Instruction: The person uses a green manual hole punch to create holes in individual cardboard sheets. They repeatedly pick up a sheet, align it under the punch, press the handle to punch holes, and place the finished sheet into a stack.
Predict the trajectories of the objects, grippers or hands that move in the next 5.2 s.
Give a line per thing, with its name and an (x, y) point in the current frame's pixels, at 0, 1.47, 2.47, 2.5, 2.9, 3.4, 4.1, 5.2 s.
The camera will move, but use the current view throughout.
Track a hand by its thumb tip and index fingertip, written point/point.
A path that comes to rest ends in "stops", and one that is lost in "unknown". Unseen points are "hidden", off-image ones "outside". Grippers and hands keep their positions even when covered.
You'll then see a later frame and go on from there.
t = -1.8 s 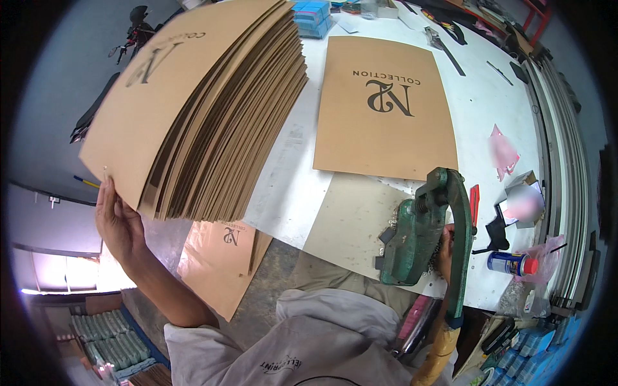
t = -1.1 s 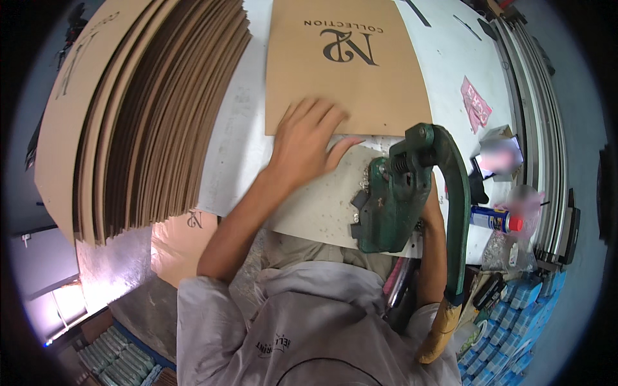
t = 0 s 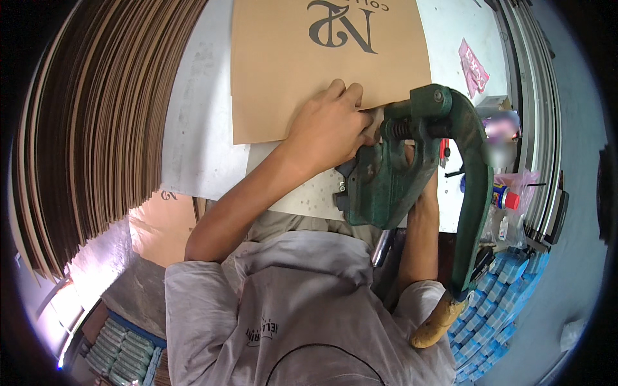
brown printed cardboard sheet: (330, 48) (329, 49) (374, 63) (375, 64) (378, 67) (379, 28) (324, 20) (326, 50)
green punch lever with yellow grip: (477, 198) (477, 198) (477, 198) (477, 198) (460, 189) (479, 201) stops
left hand: (361, 138)/(365, 120) (300, 108)/(336, 88) (365, 139)/(372, 122) (368, 140)/(373, 123) (374, 140)/(376, 121) (320, 58)/(333, 54) (368, 102)/(357, 109) (340, 111)/(358, 99)
right hand: (400, 137)/(396, 127) (416, 146)/(427, 135) (407, 137)/(401, 131) (408, 139)/(402, 134) (423, 264)/(444, 216) (414, 161)/(414, 143) (402, 150)/(404, 141) (399, 121)/(399, 107)

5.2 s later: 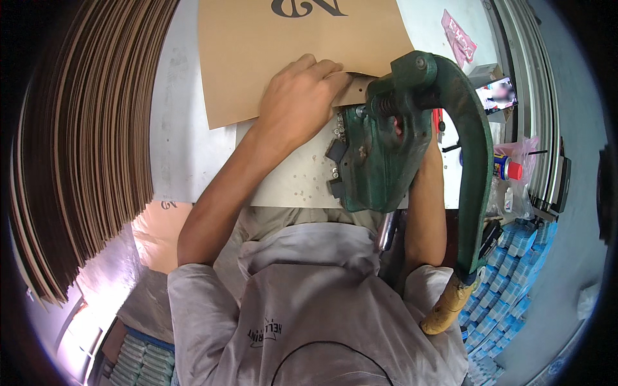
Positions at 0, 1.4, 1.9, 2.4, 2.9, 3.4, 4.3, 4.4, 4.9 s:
brown printed cardboard sheet: (301, 37) (298, 44) (301, 42) (337, 44) (354, 47) (341, 40) hidden hidden hidden
left hand: (324, 97)/(341, 81) (337, 105)/(352, 87) (285, 97)/(324, 73) (337, 99)/(344, 88) (360, 119)/(360, 101) (338, 109)/(343, 92) unknown
right hand: (387, 100)/(385, 86) (434, 142)/(432, 136) (378, 118)/(382, 99) (393, 96)/(388, 91) (422, 121)/(421, 118) (462, 251)/(478, 181) (402, 108)/(391, 105) (405, 109)/(396, 104) (379, 116)/(380, 101)

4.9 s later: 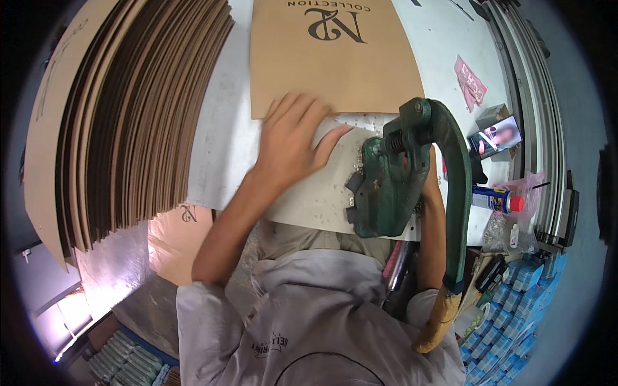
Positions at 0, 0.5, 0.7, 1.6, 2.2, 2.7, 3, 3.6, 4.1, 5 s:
brown printed cardboard sheet: (335, 43) (332, 63) (333, 76) (323, 74) (330, 79) (340, 82) (355, 82) (380, 89) (371, 86) (330, 66)
left hand: (340, 131)/(327, 116) (348, 115)/(362, 106) (357, 138)/(367, 130) (351, 137)/(368, 125) (321, 143)/(337, 121) (321, 133)/(352, 119) (335, 139)/(352, 122) (375, 155)/(375, 139) (363, 150)/(365, 136) (341, 117)/(334, 103)
right hand: (392, 155)/(395, 141) (402, 146)/(403, 141) (405, 146)/(403, 143) (450, 173)/(450, 162) (405, 159)/(405, 153) (392, 156)/(393, 142) (405, 143)/(401, 135) (440, 162)/(439, 162) (457, 255)/(463, 222) (391, 157)/(387, 148)

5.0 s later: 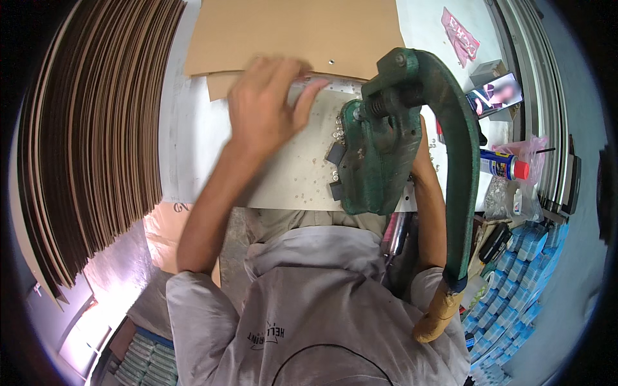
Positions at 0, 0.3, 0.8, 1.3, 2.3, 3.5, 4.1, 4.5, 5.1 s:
brown printed cardboard sheet: (299, 27) (303, 20) (306, 43) (312, 53) (297, 43) (350, 49) (349, 48) outside hidden
left hand: (314, 81)/(303, 67) (306, 63)/(304, 45) (337, 111)/(348, 95) (355, 124)/(355, 105) (285, 110)/(285, 85) (358, 124)/(356, 105) (356, 128)/(355, 107) (248, 14)/(257, 10) unknown
right hand: (378, 121)/(374, 111) (393, 115)/(389, 104) (392, 103)/(387, 94) (422, 143)/(424, 137) (404, 132)/(407, 124) (401, 119)/(394, 115) (426, 363)/(457, 289) (411, 149)/(410, 131) (406, 133)/(408, 130)

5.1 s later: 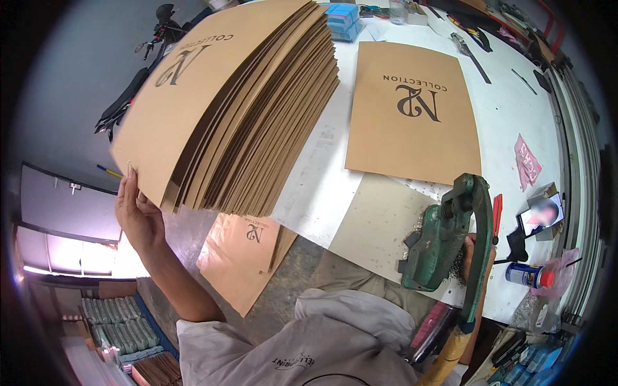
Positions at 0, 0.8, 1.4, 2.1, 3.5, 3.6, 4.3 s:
brown printed cardboard sheet: (413, 108) (415, 121) (414, 146) (414, 162) (415, 152) (415, 152) (438, 157)
green punch lever with yellow grip: (480, 261) (480, 261) (480, 261) (484, 249) (519, 274) stops
left hand: (125, 171)/(132, 167) (423, 174)/(426, 155) (420, 200)/(435, 196) (426, 223)/(435, 211) (383, 189)/(415, 179) (384, 188)/(416, 178) (421, 210)/(434, 197)
right hand: (466, 242)/(468, 240) (447, 226)/(449, 224) (458, 218)/(458, 214) (423, 310)/(422, 295) (444, 231)/(454, 212) (445, 231)/(455, 213) (469, 207)/(464, 203)

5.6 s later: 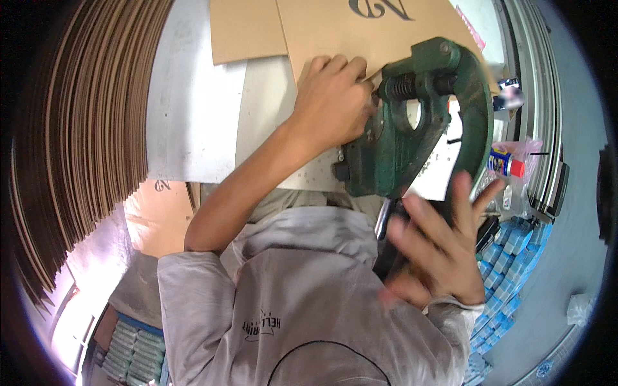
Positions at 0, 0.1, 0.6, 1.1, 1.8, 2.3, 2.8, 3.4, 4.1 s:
brown printed cardboard sheet: (372, 31) (363, 29) outside (304, 9) (307, 16) (301, 29) (299, 17) (305, 19) (310, 10)
green punch lever with yellow grip: (473, 154) (488, 164) (483, 164) (483, 164) (483, 164) (483, 164) (489, 179) (478, 168) (478, 168)
left hand: (366, 103)/(367, 87) (359, 102)/(362, 88) outside (343, 72)/(329, 66) (338, 75)/(352, 65) (363, 98)/(361, 81) (344, 83)/(359, 68) (290, 99)/(304, 72) (286, 97)/(304, 70)
right hand: (395, 266)/(397, 230) (447, 256)/(455, 220) (415, 129)/(415, 124) (388, 105)/(389, 93) (402, 95)/(395, 84) (489, 164)/(488, 138) (478, 323)/(488, 269) (406, 119)/(409, 108) (411, 119)/(411, 116)

